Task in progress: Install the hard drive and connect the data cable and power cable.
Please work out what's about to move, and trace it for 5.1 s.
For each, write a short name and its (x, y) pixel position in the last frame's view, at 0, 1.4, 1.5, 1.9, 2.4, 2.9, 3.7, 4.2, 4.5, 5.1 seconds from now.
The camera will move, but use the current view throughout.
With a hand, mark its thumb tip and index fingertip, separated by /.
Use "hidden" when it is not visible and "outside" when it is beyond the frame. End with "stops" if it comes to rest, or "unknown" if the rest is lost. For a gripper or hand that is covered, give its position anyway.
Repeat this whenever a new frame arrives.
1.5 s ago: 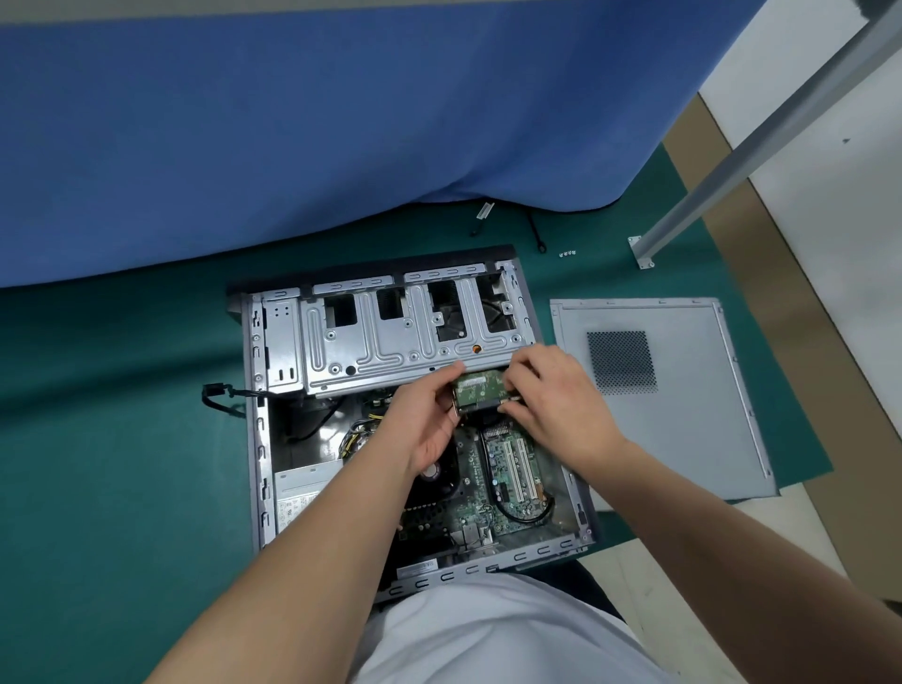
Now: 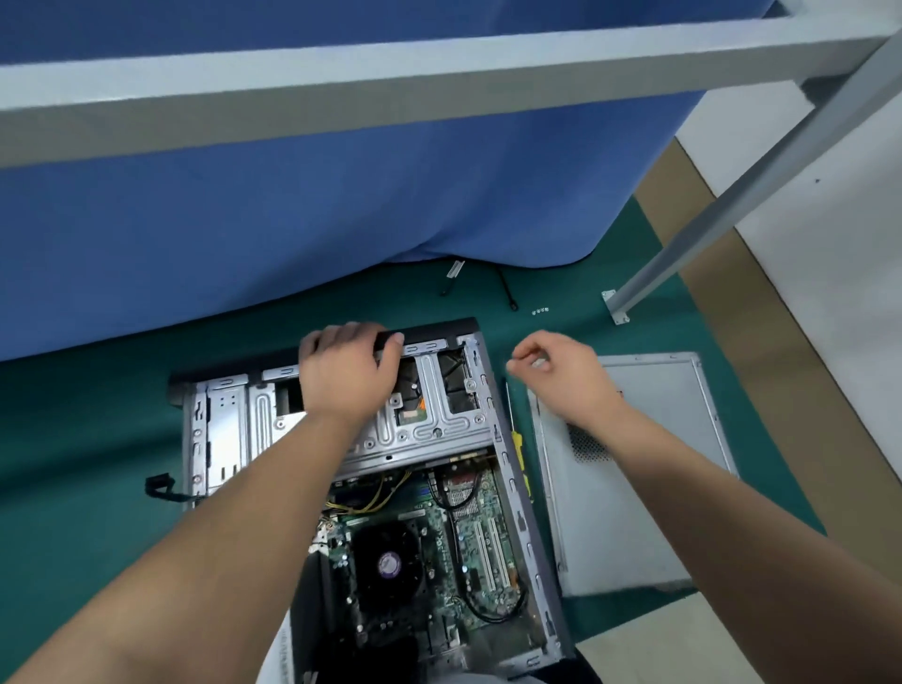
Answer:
yellow and green screwdriver: (519, 448) (519, 448) (519, 448) (519, 448) (519, 448) (532, 439) (450, 598) (446, 560) (435, 567) (445, 521)
small silver screw: hidden hidden hidden (447, 454) (416, 400) (417, 404) (356, 459) (334, 459) (333, 449) (345, 432)
left hand: (391, 337)/(377, 345) (408, 348)/(401, 332) (427, 369)/(430, 350) (441, 461)/(452, 453) (408, 407)/(414, 401) (405, 407)/(409, 402) (351, 452)/(353, 440) (340, 464)/(342, 449) (342, 458)/(345, 440) (348, 433)/(368, 421)
right hand: (512, 364)/(518, 360) (494, 365)/(487, 359) (477, 388)/(474, 377) (446, 455)/(460, 423) (529, 436)/(529, 432) (524, 449)/(527, 456) (490, 502)/(488, 457) (511, 455)/(519, 423) (500, 461)/(508, 426) (495, 450)/(509, 418)

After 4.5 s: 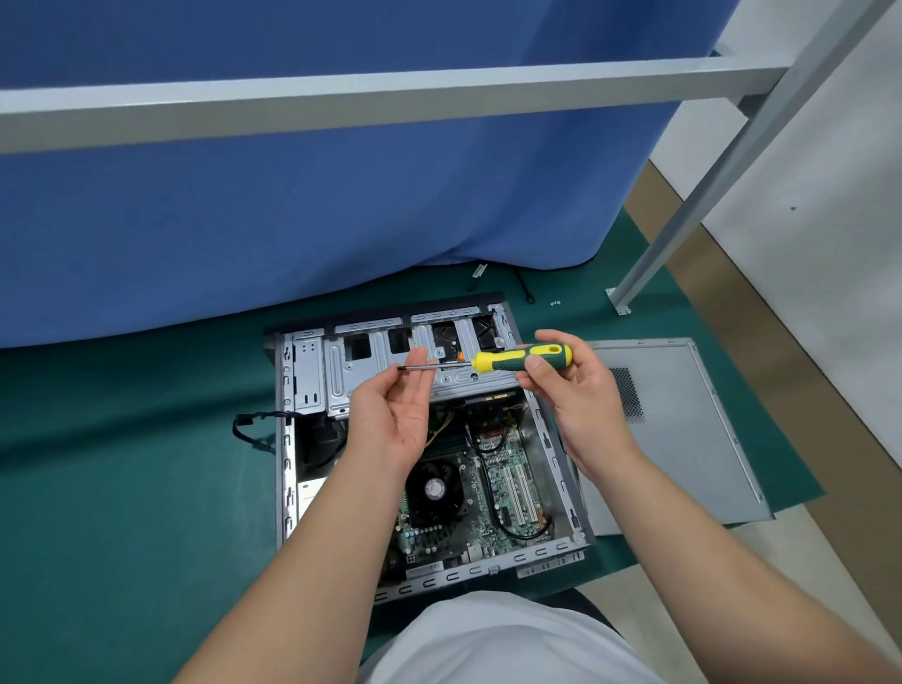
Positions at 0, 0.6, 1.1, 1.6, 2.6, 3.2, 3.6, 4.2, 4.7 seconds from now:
yellow and green screwdriver: (498, 361) (500, 353) (534, 300) (484, 265) (435, 282) (445, 290) (452, 286) stops
small silver screw: (399, 367) (406, 356) (458, 333) (444, 333) (433, 342) hidden hidden hidden hidden
left hand: (406, 373)/(407, 362) (409, 357)/(424, 350) (452, 390)/(428, 354) (452, 395)/(409, 336) (450, 392)/(410, 337) (452, 326)/(449, 328) (454, 330)/(451, 325) (455, 330)/(436, 331) (455, 332)/(441, 332)
right hand: (530, 360)/(535, 336) (525, 360)/(534, 342) (556, 303)/(569, 292) (501, 272)/(511, 255) (445, 295)/(431, 256) (411, 263)/(467, 253) (428, 267)/(469, 260) (414, 277)/(473, 272) (416, 281)/(469, 273)

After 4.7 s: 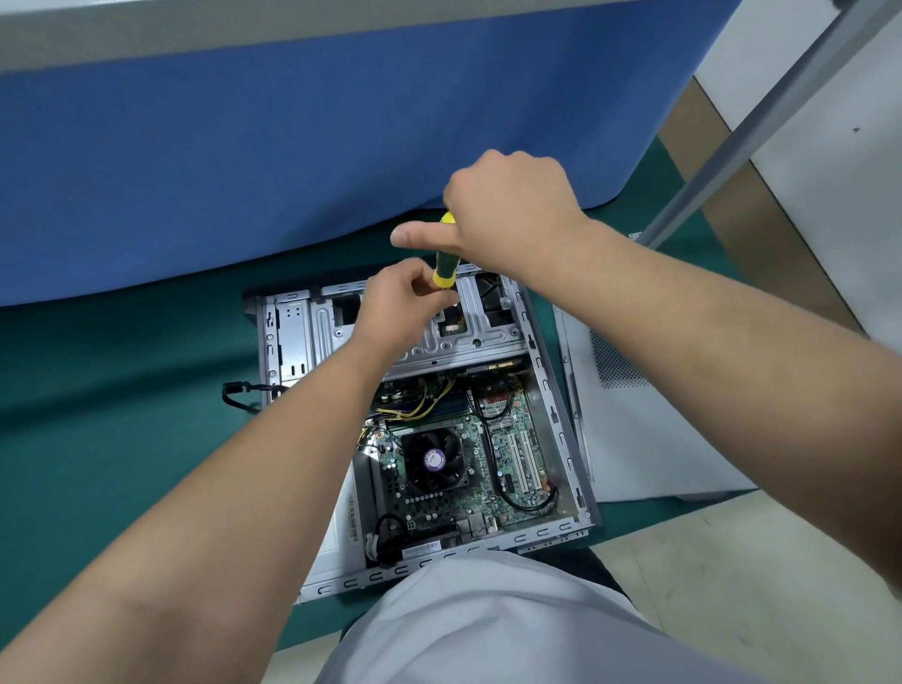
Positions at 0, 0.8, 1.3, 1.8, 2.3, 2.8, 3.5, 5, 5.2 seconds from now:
yellow and green screwdriver: (445, 268) (446, 267) (440, 268) (459, 257) (576, 313) (602, 251) (584, 247) (502, 322) (492, 363)
small silver screw: hidden hidden hidden hidden hidden hidden hidden (453, 316) (401, 309)
left hand: (455, 296)/(438, 296) (452, 295)/(443, 295) (447, 294)/(435, 297) (443, 293)/(447, 294) (519, 256)/(521, 235) (475, 254)/(454, 269) (472, 249)/(455, 262) (442, 305)/(441, 304) (403, 301)/(402, 295)
right hand: (403, 244)/(469, 231) (423, 235)/(464, 226) (437, 238)/(427, 230) (465, 228)/(462, 216) (560, 332)/(566, 340) (589, 257)/(591, 271) (581, 250)/(578, 255) (476, 348)/(476, 345) (480, 377)/(479, 363)

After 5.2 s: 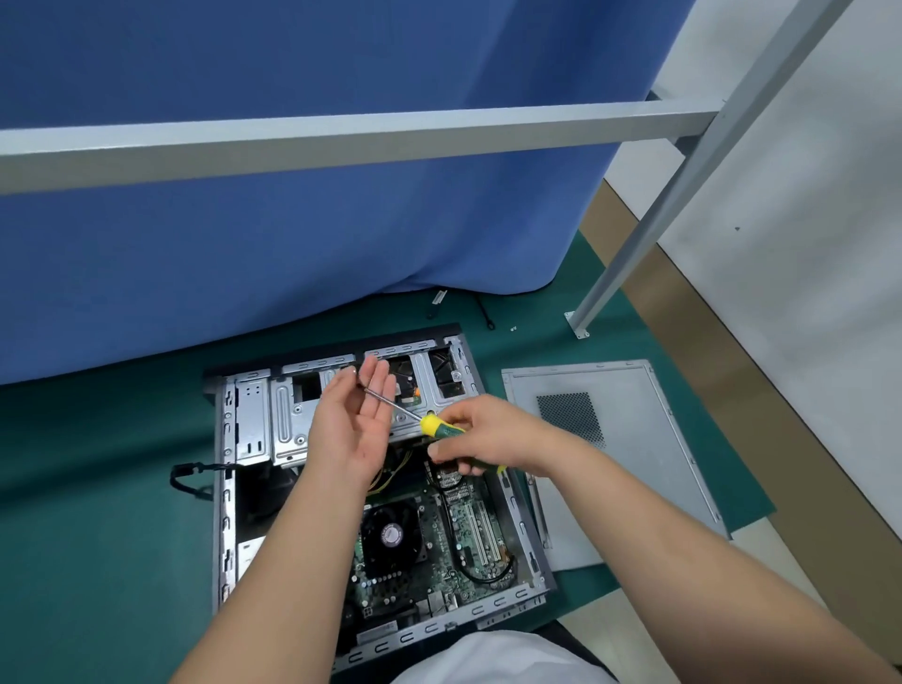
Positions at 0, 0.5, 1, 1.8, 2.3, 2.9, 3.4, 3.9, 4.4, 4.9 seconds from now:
yellow and green screwdriver: (443, 430) (464, 391) (472, 394) (478, 394) (525, 327) (492, 322) (474, 328) (467, 323) (467, 330) (463, 329)
small silver screw: (358, 384) (365, 400) (374, 400) (382, 398) (454, 360) (456, 368) (454, 372) (455, 372) (455, 373) hidden
left hand: (360, 376)/(359, 371) (369, 403)/(378, 390) (376, 404)/(385, 392) (377, 397)/(411, 393) (455, 436)/(446, 383) (455, 436)/(443, 390) stops
right hand: (432, 444)/(431, 431) (493, 385)/(499, 366) (501, 390)/(508, 368) (509, 381)/(516, 373) (545, 309)/(557, 293) (493, 309)/(498, 276) (458, 307)/(466, 283) (451, 299)/(472, 284) (458, 325)/(456, 305) (467, 324)/(455, 313)

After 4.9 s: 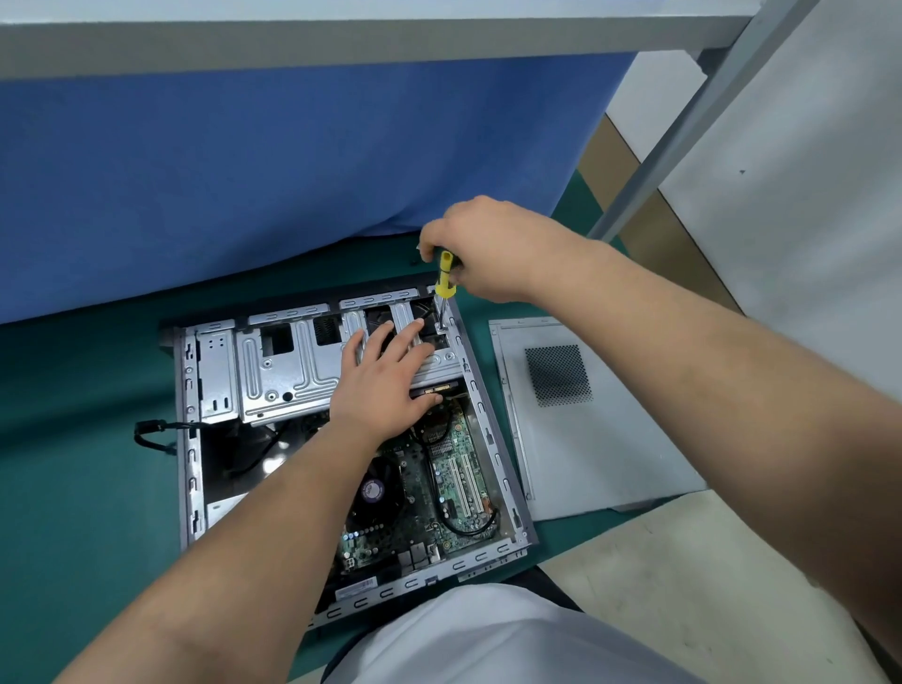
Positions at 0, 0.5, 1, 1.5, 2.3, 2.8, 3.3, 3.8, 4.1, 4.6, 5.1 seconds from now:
yellow and green screwdriver: (447, 278) (457, 281) (449, 279) (455, 275) (459, 279) (458, 284) (470, 277) (478, 391) (512, 362) (488, 393) (485, 397)
left hand: (438, 392)/(428, 344) (438, 391)/(427, 345) (439, 391)/(428, 343) (438, 391)/(427, 343) (438, 391)/(427, 344) (440, 392)/(428, 344) (431, 337)/(433, 334) (457, 328)/(473, 343) (376, 341)/(367, 312) (351, 362)/(338, 325) (350, 363)/(338, 327)
right hand: (451, 272)/(438, 259) (447, 260)/(459, 252) (441, 257)/(461, 252) (440, 252)/(459, 245) (447, 249)/(474, 250) (454, 266)/(448, 258) (474, 250)/(479, 251) (466, 406)/(468, 410) (508, 370)/(514, 392) (503, 407)/(500, 396) (497, 393)/(504, 388)

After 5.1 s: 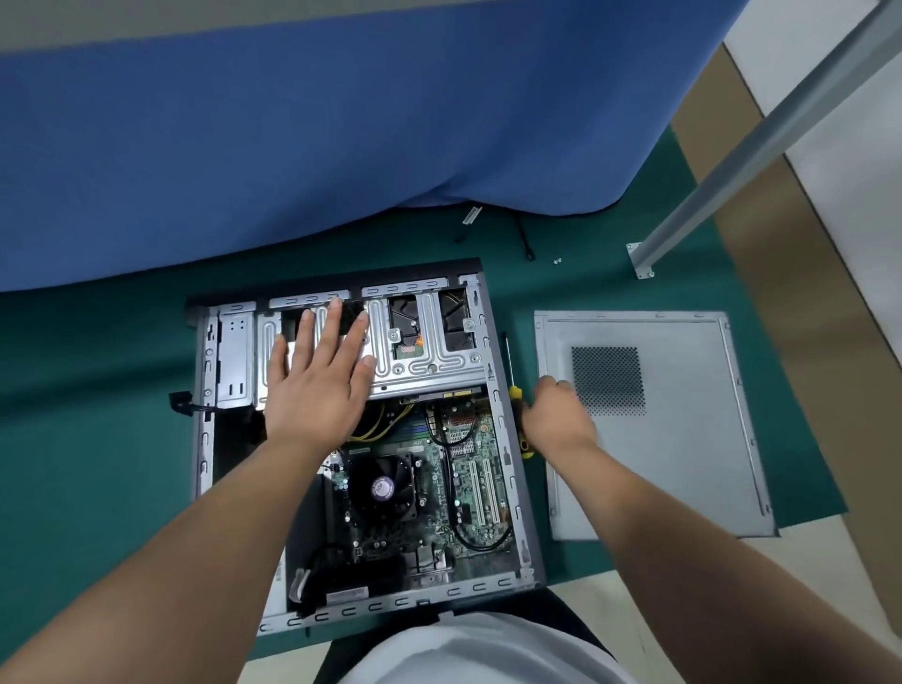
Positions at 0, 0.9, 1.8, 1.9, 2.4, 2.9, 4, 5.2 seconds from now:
black power cable with connector: (183, 403) (140, 363) (400, 424) (428, 430) (517, 356) (473, 455) (463, 444) (467, 408)
left hand: (366, 357)/(358, 316) (189, 398)/(190, 390) (341, 510)/(306, 521) (356, 517)/(320, 523) (354, 473)/(339, 464) (324, 528)/(328, 524) (460, 456)/(447, 442) (461, 414)/(470, 408)
right hand: (530, 397)/(541, 391) (334, 428)/(334, 426) (418, 364)/(393, 372) (448, 369)/(425, 361) (491, 401)/(468, 404) (465, 430)/(447, 455) (468, 457)/(468, 459) (483, 412)/(480, 411)

